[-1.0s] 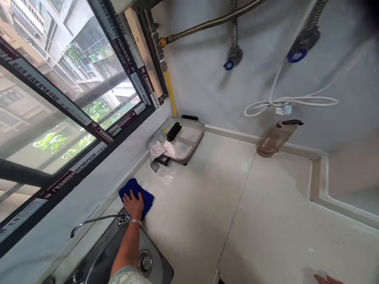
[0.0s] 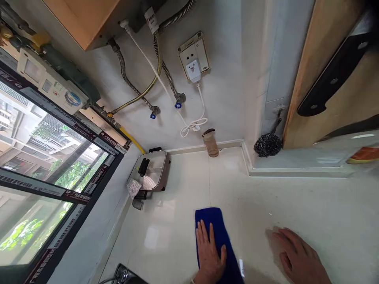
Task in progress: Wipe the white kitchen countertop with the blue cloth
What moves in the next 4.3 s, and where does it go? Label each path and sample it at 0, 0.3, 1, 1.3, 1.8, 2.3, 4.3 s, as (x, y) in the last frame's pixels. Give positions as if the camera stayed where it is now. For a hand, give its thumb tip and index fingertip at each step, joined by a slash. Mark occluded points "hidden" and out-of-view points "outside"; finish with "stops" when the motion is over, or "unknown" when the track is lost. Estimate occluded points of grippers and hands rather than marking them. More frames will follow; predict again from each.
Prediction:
blue cloth: (217, 245) (238, 239) (237, 198) (215, 189) (198, 209) (209, 235) (234, 174)
left hand: (222, 248)/(210, 225) (252, 253)/(243, 221) (244, 199)/(243, 184) (219, 187)/(216, 177) (202, 207)/(190, 194) (217, 244)/(212, 223) (240, 174)/(238, 163)

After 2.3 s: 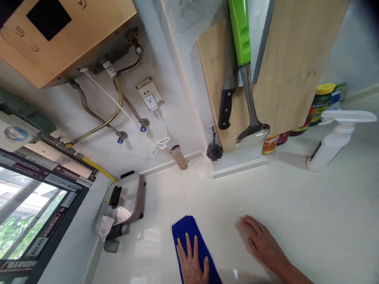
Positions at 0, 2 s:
blue cloth: (194, 252) (204, 182)
left hand: (204, 259)/(195, 238) (208, 181)/(204, 172)

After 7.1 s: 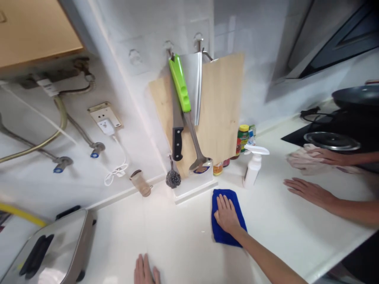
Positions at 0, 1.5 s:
blue cloth: (228, 218) (288, 239)
right hand: (216, 211)/(217, 196) (275, 233)/(263, 215)

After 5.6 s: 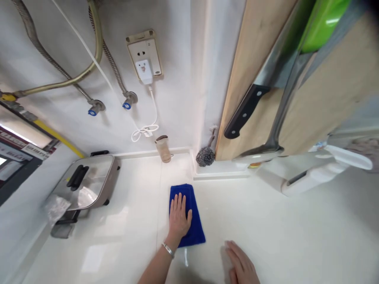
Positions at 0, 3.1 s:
blue cloth: (186, 215) (171, 238)
left hand: (188, 211)/(185, 196) (173, 233)/(169, 218)

